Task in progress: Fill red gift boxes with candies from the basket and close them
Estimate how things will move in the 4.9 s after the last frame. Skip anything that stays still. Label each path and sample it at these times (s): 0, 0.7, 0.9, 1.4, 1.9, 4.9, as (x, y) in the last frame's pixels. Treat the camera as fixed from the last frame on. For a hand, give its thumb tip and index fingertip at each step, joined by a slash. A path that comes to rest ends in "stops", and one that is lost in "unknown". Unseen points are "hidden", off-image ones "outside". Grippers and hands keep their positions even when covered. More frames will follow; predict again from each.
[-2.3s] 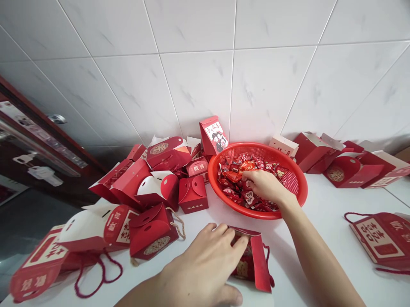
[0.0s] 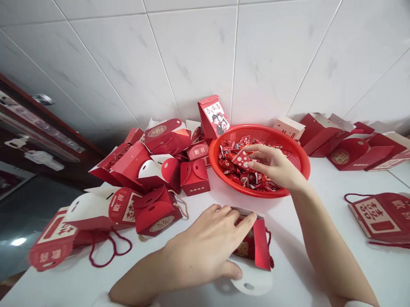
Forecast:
small red gift box with cord handles: (250, 240) (247, 232) (245, 228) (245, 228) (245, 228) (240, 229)
red candy packet with white dots: (242, 159) (243, 169) (247, 184) (245, 173) (241, 178) hidden
right hand: (245, 163)/(241, 152) (252, 172)/(245, 158) (257, 189)/(246, 168) (250, 172)/(262, 174) (249, 171)/(264, 177) (259, 227)/(263, 237)

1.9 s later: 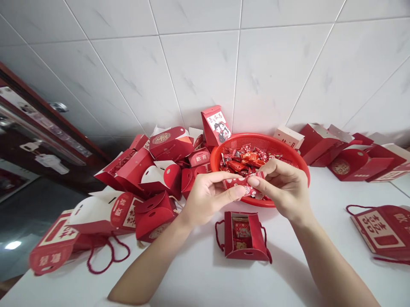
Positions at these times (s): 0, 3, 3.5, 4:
right hand: (248, 180)/(263, 186) (259, 237)/(263, 248) (259, 238)/(258, 246) (262, 255)/(256, 252)

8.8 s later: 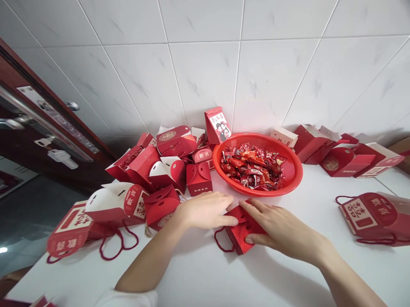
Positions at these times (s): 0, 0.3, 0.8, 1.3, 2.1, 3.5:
small red gift box with cord handles: (243, 229) (245, 229) (250, 222) (253, 219) (276, 213) (375, 214)
left hand: (239, 221)/(224, 217) (241, 221)/(228, 217) (249, 216)/(240, 217) (249, 225)/(243, 216) (261, 213)/(264, 206) (257, 207)/(255, 205)
right hand: (249, 234)/(239, 207) (252, 237)/(249, 232) (250, 239)/(250, 231) (255, 233)/(252, 238) (281, 220)/(272, 219) (376, 208)/(393, 207)

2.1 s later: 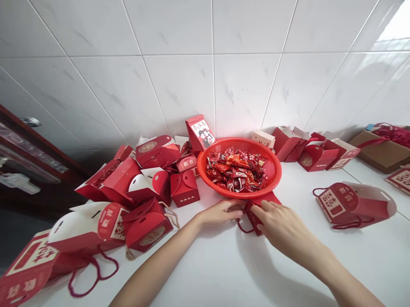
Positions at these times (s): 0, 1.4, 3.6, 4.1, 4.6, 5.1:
small red gift box with cord handles: (261, 213) (345, 202) hidden hidden hidden hidden
red gift box with white interior and slot: (284, 143) (284, 143) (220, 217) (225, 218) (223, 215) (223, 215)
left hand: (247, 215)/(251, 208) (244, 209)/(242, 208) (213, 208)/(216, 202) (222, 215)/(232, 211) (219, 184)/(228, 180) (234, 168)/(232, 164)
right hand: (267, 220)/(258, 220) (345, 197)/(358, 194) unknown

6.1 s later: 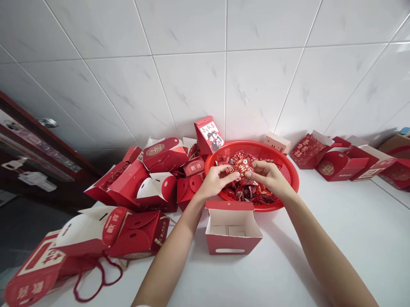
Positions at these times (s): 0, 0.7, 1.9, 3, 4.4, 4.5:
red candy packet with gold print: (240, 170) (233, 167) (235, 166) (232, 164) stops
orange-red candy packet: hidden hidden hidden (244, 171) (236, 170) (238, 171)
left hand: (242, 172)/(237, 177) (238, 169)/(234, 169) (235, 168)/(237, 168) (239, 171)/(240, 171) (229, 162)/(236, 174) (236, 168)/(237, 175)
right hand: (244, 174)/(246, 175) (253, 189)/(245, 185) (267, 175)/(261, 175) (249, 167)/(252, 164) (243, 174)/(243, 175) (242, 173)/(242, 176)

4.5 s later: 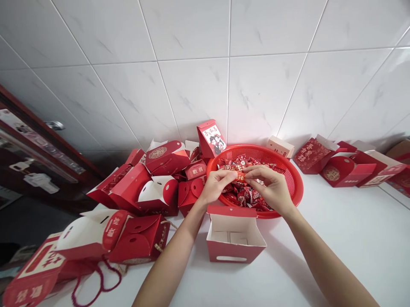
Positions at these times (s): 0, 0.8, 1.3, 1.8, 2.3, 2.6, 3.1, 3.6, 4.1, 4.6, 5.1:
red candy packet with gold print: (232, 169) (236, 170) (239, 170) (239, 173) (240, 171) stops
small red and white wrapped candy: hidden hidden hidden hidden hidden hidden (261, 182) (261, 182) (261, 183) (261, 171) hidden
left hand: (239, 172)/(240, 179) (242, 176)/(243, 175) (240, 176)/(240, 170) (241, 180)/(238, 168) (244, 181)/(241, 175) (244, 178)/(238, 187) stops
right hand: (245, 178)/(245, 180) (243, 179)/(245, 177) (249, 171)/(250, 165) (244, 182)/(248, 177) (248, 177)/(254, 179) (248, 177)/(254, 180) (273, 167)/(272, 170) (276, 189)/(269, 184) (270, 184)/(269, 191) (264, 174)/(265, 171) (255, 188)/(251, 186)

